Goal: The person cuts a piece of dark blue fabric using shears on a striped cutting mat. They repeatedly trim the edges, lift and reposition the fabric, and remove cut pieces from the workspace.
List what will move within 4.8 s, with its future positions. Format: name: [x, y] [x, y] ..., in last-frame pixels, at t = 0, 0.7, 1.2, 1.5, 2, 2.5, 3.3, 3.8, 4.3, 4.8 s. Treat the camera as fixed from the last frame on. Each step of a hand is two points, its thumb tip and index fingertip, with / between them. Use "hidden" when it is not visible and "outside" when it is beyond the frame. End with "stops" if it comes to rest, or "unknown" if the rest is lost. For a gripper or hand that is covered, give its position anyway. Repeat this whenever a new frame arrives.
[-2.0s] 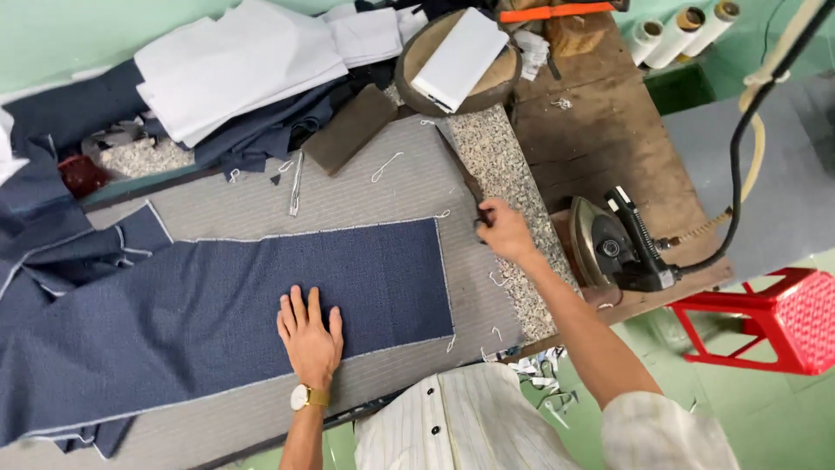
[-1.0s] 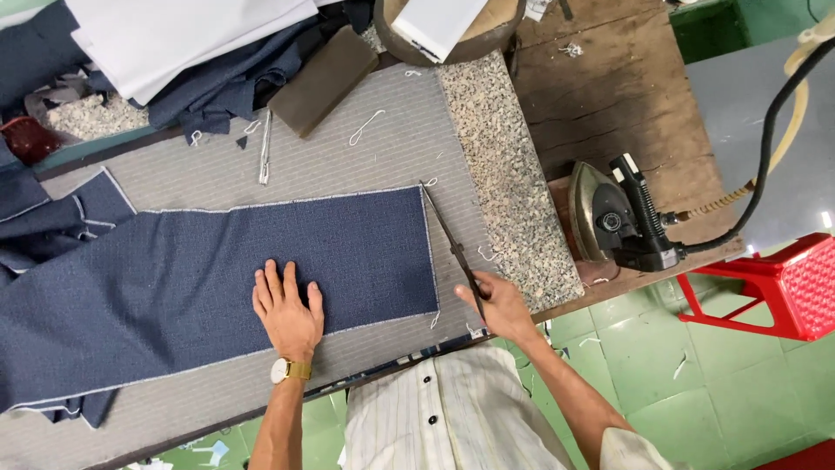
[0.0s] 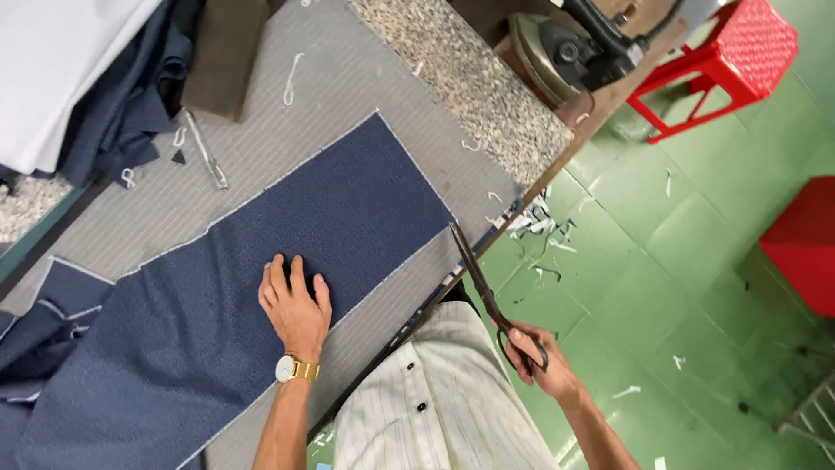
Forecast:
large dark metal shears: [488, 298] [460, 309] [452, 294] [483, 277] [400, 131] [342, 65] [354, 65] stops
dark blue trouser panel with white edging: [183, 346] [183, 346] [183, 346] [183, 346] [183, 346] [183, 346] [285, 301] [277, 322] [353, 325] [278, 305]
left hand: [316, 275]/[297, 258] [313, 278]/[294, 259] [314, 276]/[294, 257] [314, 275]/[294, 256] [316, 277]/[295, 259] [343, 283]/[310, 271] [212, 437]/[235, 425] [222, 363]/[219, 357] [334, 406]/[309, 417] [167, 395]/[138, 371]
right hand: [510, 331]/[486, 326] [462, 346]/[454, 330] [447, 333]/[443, 317] [474, 316]/[472, 299] [424, 171]/[427, 144] [388, 106]/[368, 75] [496, 58]/[491, 57] [437, 148]/[441, 147] [338, 385]/[255, 371] [250, 248]/[191, 271]

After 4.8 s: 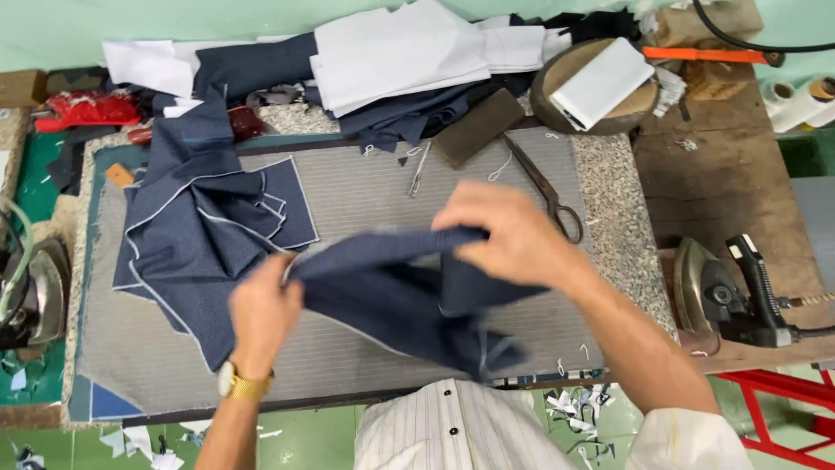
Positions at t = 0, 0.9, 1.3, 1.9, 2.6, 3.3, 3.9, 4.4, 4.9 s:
large dark metal shears: [547, 193] [547, 193] [547, 193] [545, 192] [510, 248] [440, 216] [571, 227] [574, 216] [571, 214]
dark blue trouser panel with white edging: [404, 290] [335, 276] [319, 296] [303, 308] [307, 306] [307, 306] [307, 306] [326, 289] [278, 271]
left hand: [292, 285]/[295, 258] [232, 341]/[238, 320] [204, 377]/[211, 365] [351, 255]/[342, 239] [369, 235]/[346, 214] [369, 234]/[347, 213] [374, 235]/[351, 217] [271, 214]/[268, 216] [368, 280]/[344, 281]
right hand: [456, 243]/[430, 230] [504, 347]/[498, 328] [496, 364]/[496, 345] [555, 236]/[553, 226] [531, 275]/[527, 258] [454, 241]/[461, 224] [569, 266]/[582, 246] [570, 253]/[589, 234] [569, 253]/[585, 233]

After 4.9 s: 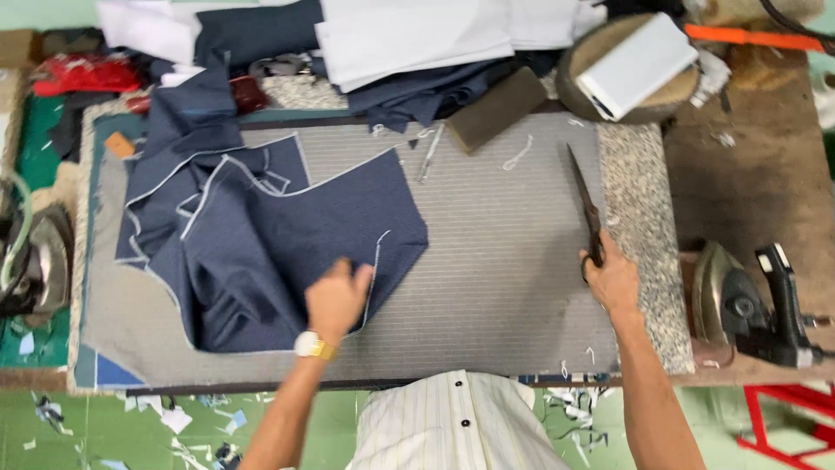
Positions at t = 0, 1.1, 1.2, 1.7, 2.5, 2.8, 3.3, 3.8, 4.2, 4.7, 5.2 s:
large dark metal shears: [590, 213] [560, 314] [557, 327] [517, 377] [523, 361] [568, 273] [566, 218] stops
dark blue trouser panel with white edging: [280, 255] [323, 266] [327, 252] [304, 274] [304, 274] [304, 274] [304, 274] [326, 285] [369, 342] [370, 320] [377, 310]
dark blue trouser panel with white edging: [185, 146] [185, 146] [185, 146] [185, 146] [185, 146] [185, 146] [185, 146] [185, 146] [185, 146] [185, 146] [205, 179]
left hand: [372, 271]/[347, 270] [492, 306]/[496, 296] [490, 305]/[491, 287] [444, 309]/[450, 282] [442, 320]/[468, 302] [422, 332]/[413, 303] [348, 346]/[346, 328] [388, 327]/[382, 340] [422, 335]/[416, 349] [217, 208]/[211, 201] [203, 140]/[204, 144]
right hand: [583, 254]/[602, 234] [563, 363]/[561, 345] [559, 378]/[556, 357] [525, 433]/[514, 410] [519, 406]/[524, 384] [569, 320]/[583, 294] [562, 261]/[569, 237] [487, 283]/[484, 282] [631, 255]/[637, 264] [514, 292]/[504, 285] [536, 322]/[527, 314]

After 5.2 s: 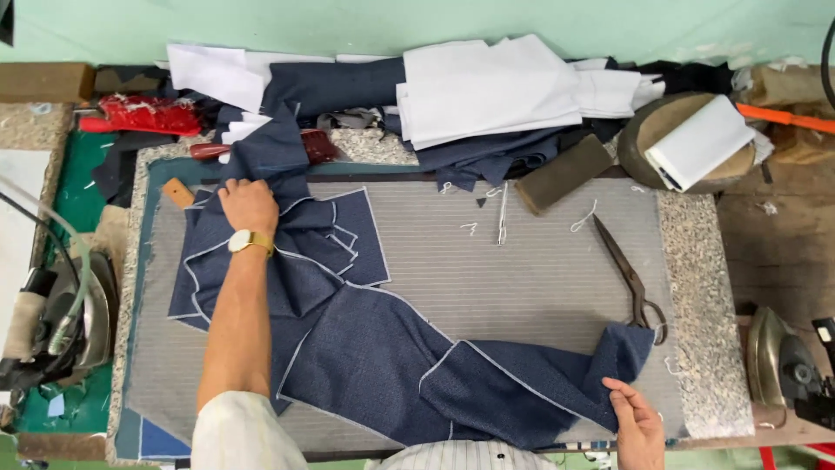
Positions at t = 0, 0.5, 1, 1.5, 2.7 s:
dark blue trouser panel with white edging: [457, 379] [470, 399] [436, 366] [440, 373] [484, 437]
dark blue trouser panel with white edging: [261, 228] [158, 269] [326, 310] hidden [336, 396]
left hand: [263, 190]/[261, 193] outside [459, 400]/[460, 364] [433, 358]/[417, 342] outside
right hand: [615, 392]/[603, 382] [604, 364]/[590, 357] [505, 415]/[489, 408] [671, 392]/[670, 382] [641, 333]/[645, 301]

